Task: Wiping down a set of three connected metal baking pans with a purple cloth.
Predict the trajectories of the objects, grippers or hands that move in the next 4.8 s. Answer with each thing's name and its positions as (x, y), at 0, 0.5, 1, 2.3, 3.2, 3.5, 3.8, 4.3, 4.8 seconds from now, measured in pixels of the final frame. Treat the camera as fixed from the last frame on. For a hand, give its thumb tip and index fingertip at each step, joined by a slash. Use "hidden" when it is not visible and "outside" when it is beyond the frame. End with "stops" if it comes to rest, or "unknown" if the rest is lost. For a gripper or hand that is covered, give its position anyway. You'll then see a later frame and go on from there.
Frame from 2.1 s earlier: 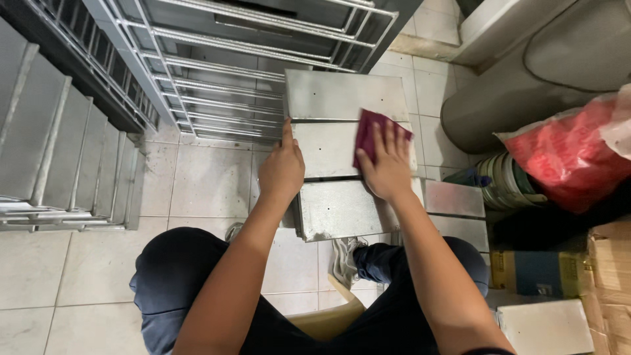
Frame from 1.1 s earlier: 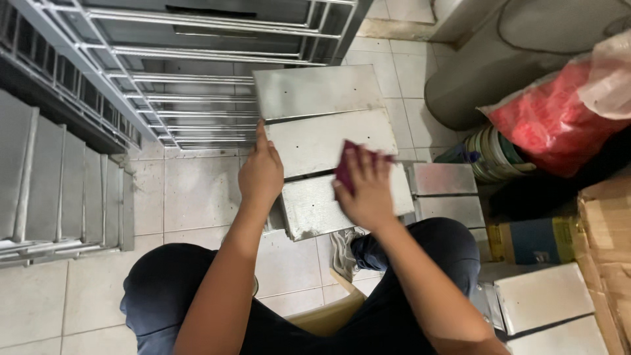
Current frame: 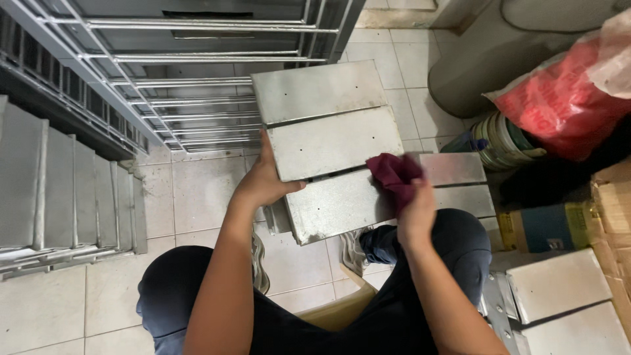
purple cloth: (394, 179) (406, 164) (367, 170) (344, 81) (337, 73) (279, 90) (337, 124) (338, 110) (379, 111)
left hand: (306, 189)/(261, 134) (317, 167)/(287, 121) (334, 171)/(338, 165) (307, 173)/(279, 137) (309, 170)/(280, 135) (311, 171)/(280, 135) (312, 171)/(282, 134) stops
right hand: (417, 178)/(417, 166) (435, 154)/(428, 151) (393, 158)/(380, 151) (322, 104)/(333, 74) (312, 79)/(324, 57) (266, 115)/(262, 92) (326, 149)/(322, 124) (320, 132)/(322, 104) (372, 125)/(378, 105)

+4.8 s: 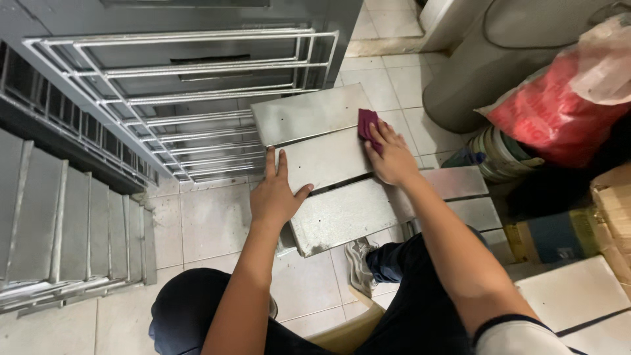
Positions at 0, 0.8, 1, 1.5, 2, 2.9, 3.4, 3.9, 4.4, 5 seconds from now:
purple cloth: (372, 131) (329, 209) (326, 251) (314, 153) (300, 111) (314, 229) (356, 195) (331, 149) (350, 219) (344, 104)
left hand: (311, 188)/(282, 155) (280, 175)/(266, 142) (277, 168)/(250, 151) (275, 169)/(265, 160) (273, 166)/(262, 158) (264, 162)/(263, 158) (270, 164)/(265, 161) stops
right hand: (366, 144)/(370, 125) (322, 241)/(314, 211) (325, 293)/(311, 254) (305, 177)/(301, 148) (278, 126)/(283, 103) (307, 266)/(293, 245) (347, 223)/(343, 196) (317, 171)/(318, 145) (352, 257)/(336, 222) (323, 113)/(332, 96)

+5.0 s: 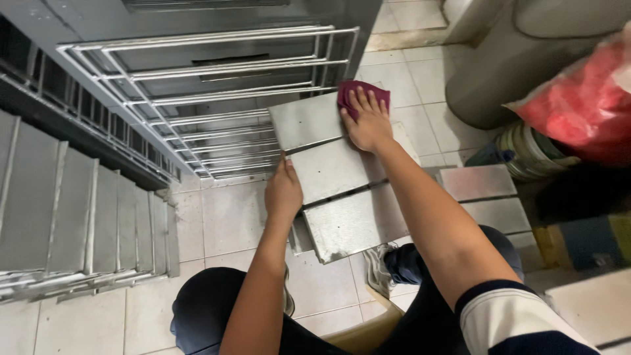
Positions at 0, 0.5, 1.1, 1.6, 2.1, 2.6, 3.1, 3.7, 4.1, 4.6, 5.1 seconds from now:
purple cloth: (363, 102) (298, 134) (400, 213) (385, 112) (293, 120) (334, 222) (388, 152) (352, 220) (386, 180) (418, 179) (347, 184)
right hand: (342, 111)/(351, 93) (286, 158)/(279, 138) (390, 248)/(385, 212) (366, 126)/(373, 103) (276, 143)/(273, 123) (334, 255)/(319, 227) (364, 167)/(374, 144) (356, 254)/(346, 228) (369, 208)/(371, 181) (400, 206)/(404, 178) (333, 216)/(327, 187)

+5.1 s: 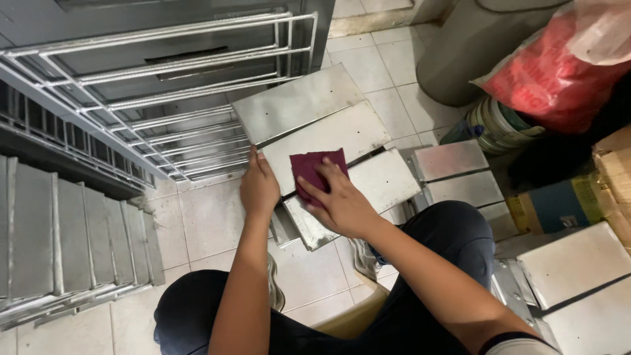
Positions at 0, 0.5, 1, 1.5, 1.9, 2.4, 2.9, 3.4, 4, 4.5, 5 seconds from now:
purple cloth: (318, 175) (303, 139) (354, 93) (277, 94) (349, 75) (395, 111) (385, 125) (420, 101) (416, 111) (479, 76) (390, 35)
set of three connected metal baking pans: (323, 149) (322, 149) (323, 148) (324, 149) (325, 149) (329, 152) (326, 156) (328, 122) (342, 109) (352, 108) (346, 109)
left hand: (261, 154)/(254, 147) (258, 155)/(254, 148) (258, 156)/(254, 149) (257, 157)/(253, 151) (259, 157)/(256, 150) (261, 156)/(255, 153) (286, 158)/(260, 167) (281, 156)/(250, 127) (293, 181)/(243, 134) (299, 169)/(248, 128) (296, 168)/(247, 126)
right hand: (307, 209)/(299, 180) (297, 165)/(293, 158) (336, 111)/(343, 92) (260, 111)/(268, 99) (344, 85)/(351, 76) (408, 101)/(406, 108) (378, 115)/(379, 122) (426, 96)/(412, 94) (429, 92)/(411, 88) (515, 75)/(494, 61) (365, 71)/(365, 41)

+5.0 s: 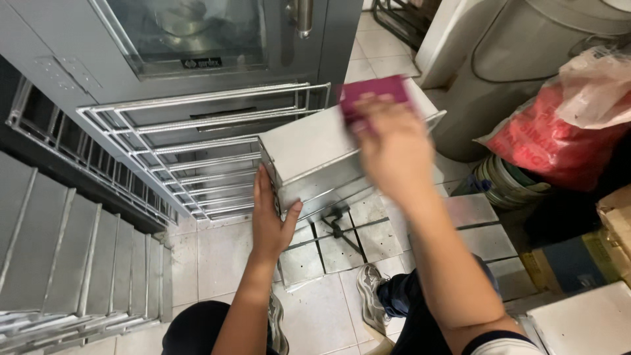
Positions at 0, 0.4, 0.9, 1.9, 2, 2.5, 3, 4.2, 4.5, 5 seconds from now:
purple cloth: (375, 102) (286, 144) (401, 101) (419, 155) (423, 148) (415, 173) (418, 170) (444, 139) (426, 154) (441, 148)
set of three connected metal baking pans: (345, 156) (355, 151) (342, 158) (333, 164) (327, 157) (303, 167) (330, 166) (375, 167) (361, 167) (374, 167)
left hand: (302, 203)/(263, 167) (300, 207)/(267, 172) (305, 200)/(269, 163) (284, 202)/(275, 191) (274, 199)/(270, 193) (224, 191)/(233, 173) (345, 198)/(322, 165) (390, 132)/(376, 122) stops
right hand: (356, 127)/(356, 105) (286, 183)/(274, 155) (378, 125)/(383, 114) (420, 146)/(409, 156) (426, 140)/(410, 156) (419, 185)/(403, 194) (423, 177)/(405, 183) (456, 162)/(429, 139) (440, 161)/(409, 165) (444, 167)/(434, 142)

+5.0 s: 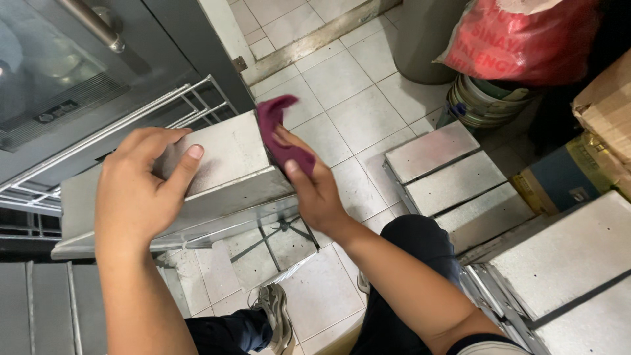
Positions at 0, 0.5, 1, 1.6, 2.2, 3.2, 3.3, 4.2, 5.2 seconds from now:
purple cloth: (283, 136) (275, 133) (287, 141) (300, 158) (317, 187) (297, 211) (297, 209) (309, 202) (310, 201)
set of three connected metal baking pans: (192, 195) (189, 197) (190, 189) (192, 175) (188, 179) (184, 176) (186, 175) (184, 174) (190, 173)
left hand: (196, 150)/(189, 138) (197, 150)/(189, 138) (185, 140)/(186, 131) (192, 122)/(189, 120) (187, 121)/(185, 114) (190, 115)/(190, 110) (191, 115)/(189, 109) (191, 114)/(189, 111) (203, 117)/(187, 109)
right hand: (288, 161)/(278, 130) (294, 160)/(281, 142) (294, 173)/(285, 153) (311, 163)/(294, 181) (310, 178)/(306, 159) (277, 193)/(285, 179) (280, 189)/(285, 180) (289, 180)/(296, 176) (294, 181)/(298, 172)

